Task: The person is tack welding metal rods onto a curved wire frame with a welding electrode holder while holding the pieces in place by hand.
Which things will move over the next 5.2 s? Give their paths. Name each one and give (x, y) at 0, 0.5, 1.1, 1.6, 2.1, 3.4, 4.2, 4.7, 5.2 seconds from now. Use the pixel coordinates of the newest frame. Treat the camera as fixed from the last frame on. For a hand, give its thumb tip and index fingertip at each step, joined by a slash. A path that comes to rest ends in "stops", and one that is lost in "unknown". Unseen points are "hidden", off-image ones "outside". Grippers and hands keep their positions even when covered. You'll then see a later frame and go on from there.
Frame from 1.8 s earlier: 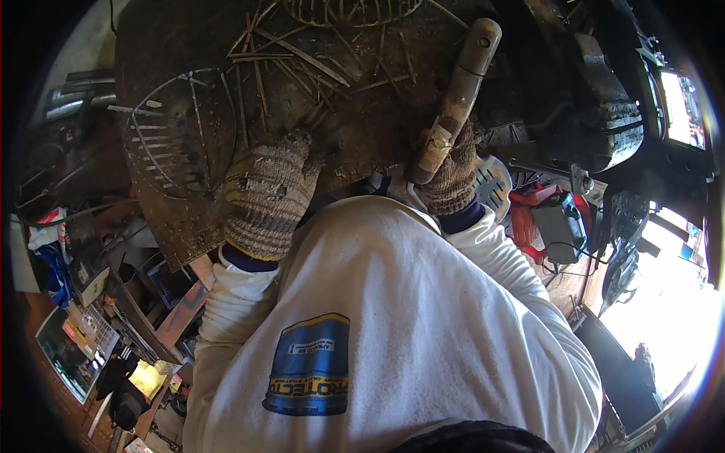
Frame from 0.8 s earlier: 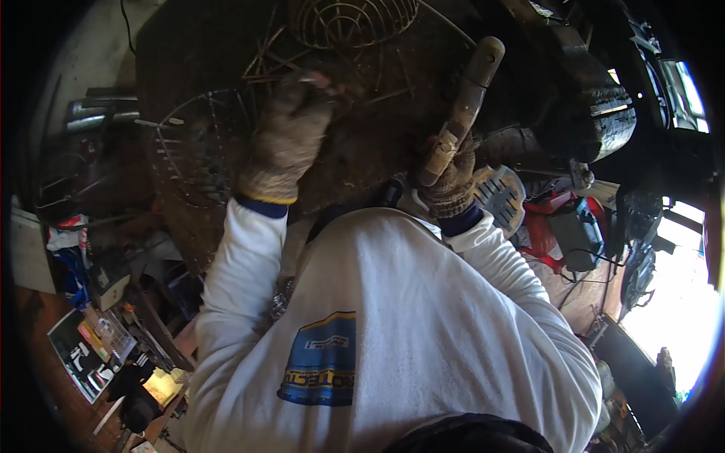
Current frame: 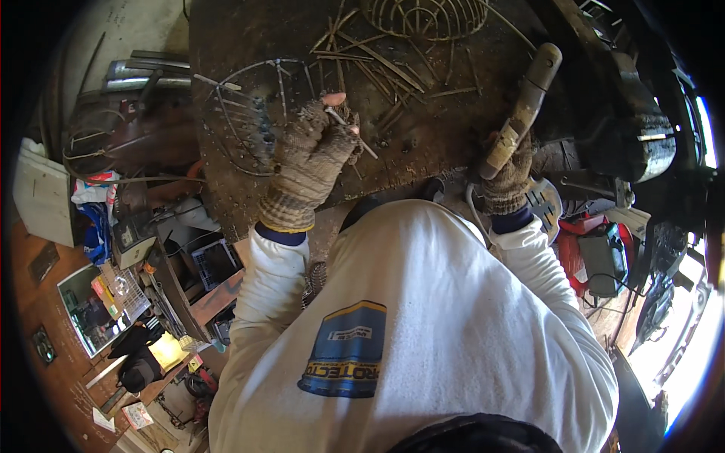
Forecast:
welding electrode holder: (524, 110) (523, 107) (522, 106) (530, 112) (532, 111) (537, 117) (537, 124) (539, 130) (544, 136)
short thin metal rod: (352, 131) (361, 151) (346, 169) (325, 169) hidden (277, 81) stops
left hand: (353, 132)/(345, 101) (354, 149)/(345, 126) (326, 184)/(317, 162) (308, 193)/(299, 170) (321, 172)/(312, 160) (264, 79)/(260, 64) stops
right hand: (495, 136)/(501, 121) (501, 132)/(506, 113) (503, 128)/(506, 112) (518, 138)/(508, 118) (510, 134)/(508, 123) (497, 137)/(510, 124) (497, 147)/(508, 134) (494, 154)/(507, 143) (489, 161)/(510, 149)

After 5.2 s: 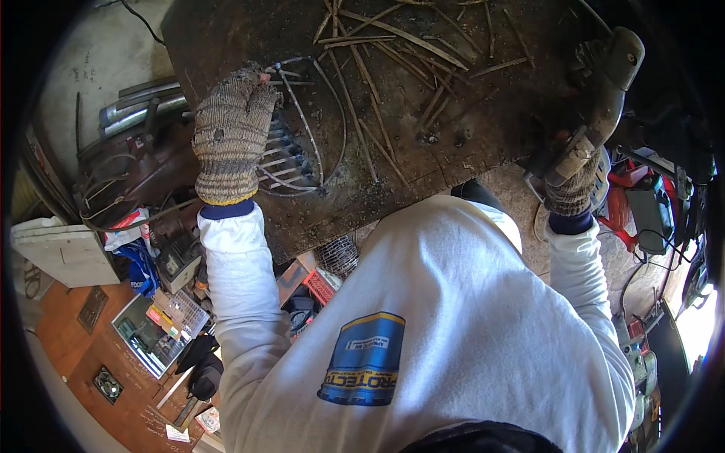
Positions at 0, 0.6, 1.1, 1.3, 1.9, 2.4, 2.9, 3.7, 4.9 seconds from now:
welding electrode holder: (602, 109) (598, 104) (597, 104) (597, 103) (596, 103) (597, 102) (596, 102) (596, 102) (483, 135)
right hand: (546, 139)/(565, 121) (549, 135)/(561, 121) (554, 133)/(563, 118) (557, 132)/(564, 116) (561, 132)/(565, 114) (554, 132)/(561, 114) (559, 131)/(564, 114) (561, 130)/(565, 113) (487, 180)/(503, 132)

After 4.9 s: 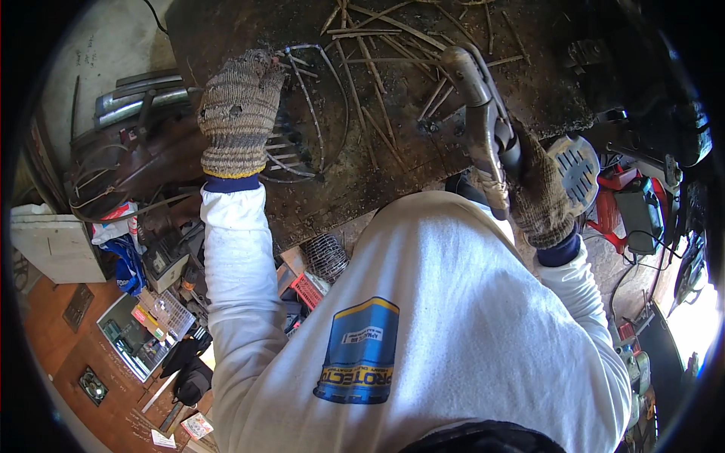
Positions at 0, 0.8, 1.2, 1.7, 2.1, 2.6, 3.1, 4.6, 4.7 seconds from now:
welding electrode holder: (481, 125) (447, 122) (441, 121) (440, 120) (441, 119) (442, 119) (442, 119) (426, 122) (426, 121)
right hand: (486, 167)/(500, 123) (466, 162)/(474, 117) (458, 163)/(464, 114) (459, 160)/(463, 114) (460, 162)/(465, 116) (461, 162)/(467, 116) (461, 161)/(465, 116) (446, 165)/(455, 115) (447, 161)/(453, 117)

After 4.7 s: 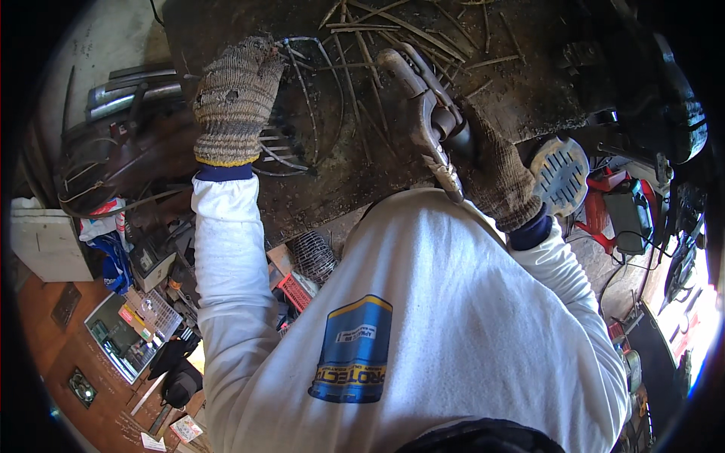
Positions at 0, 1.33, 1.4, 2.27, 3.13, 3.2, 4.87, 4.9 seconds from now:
right hand: (442, 156)/(449, 113) (444, 156)/(457, 110) (443, 156)/(455, 110) (436, 160)/(434, 124) (445, 158)/(452, 109) (443, 158)/(452, 111) (446, 157)/(454, 106) (445, 158)/(455, 105)

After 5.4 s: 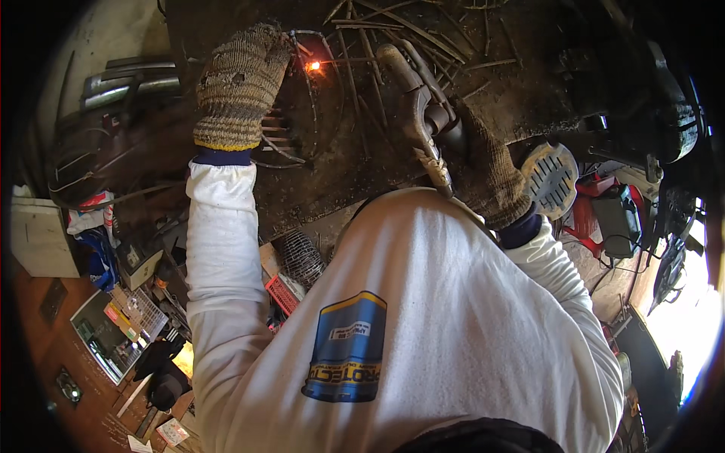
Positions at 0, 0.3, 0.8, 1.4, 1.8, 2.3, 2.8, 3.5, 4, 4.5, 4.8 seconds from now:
welding electrode holder: (416, 114) (413, 112) (454, 105) (501, 99) (511, 100) (518, 97) (518, 97) (518, 96) (518, 98) (523, 97) (526, 95)
short thin metal rod: (294, 61) (296, 59) (298, 56) (301, 52) stops
left hand: (283, 43)/(273, 33) (284, 44)/(273, 30) (290, 46)/(276, 32) (282, 42)/(275, 31) (258, 51)/(252, 33) (280, 51)/(272, 38) (272, 53)/(269, 40) (271, 56)/(268, 39) (280, 51)/(272, 39) (264, 54)/(261, 37) (284, 54)/(283, 37)
right hand: (438, 146)/(443, 111) (434, 152)/(441, 114) (433, 154)/(429, 120) (485, 133)/(499, 104) (492, 133)/(503, 105) (496, 129)/(506, 105) (494, 131)/(505, 104) (495, 130)/(507, 99) (497, 126)/(503, 104) (499, 129)/(509, 101) (500, 132)/(515, 103)

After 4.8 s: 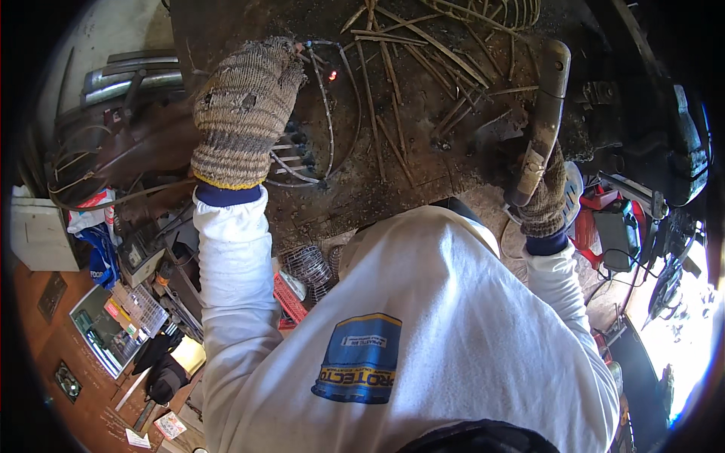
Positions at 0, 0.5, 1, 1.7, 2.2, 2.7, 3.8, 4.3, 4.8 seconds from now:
welding electrode holder: (544, 122) (542, 122) (539, 121) (548, 110) (551, 109) (549, 108) (543, 108) stops
short thin metal rod: (395, 148) (395, 148) (395, 148) (386, 146) (309, 118) (385, 102) hidden (399, 83) hidden
left hand: (293, 67)/(291, 47) (290, 66)/(289, 46) (401, 139)/(400, 118) (395, 174)/(378, 159) (275, 134)/(262, 119) (367, 121)/(362, 103) (412, 80)/(395, 69) (392, 94)/(400, 85) (393, 143)/(395, 132)
right hand: (515, 160)/(531, 128) (521, 152)/(519, 125) (516, 157)/(522, 123) (524, 145)/(531, 113) (524, 144)/(536, 111) (526, 145)/(532, 113) stops

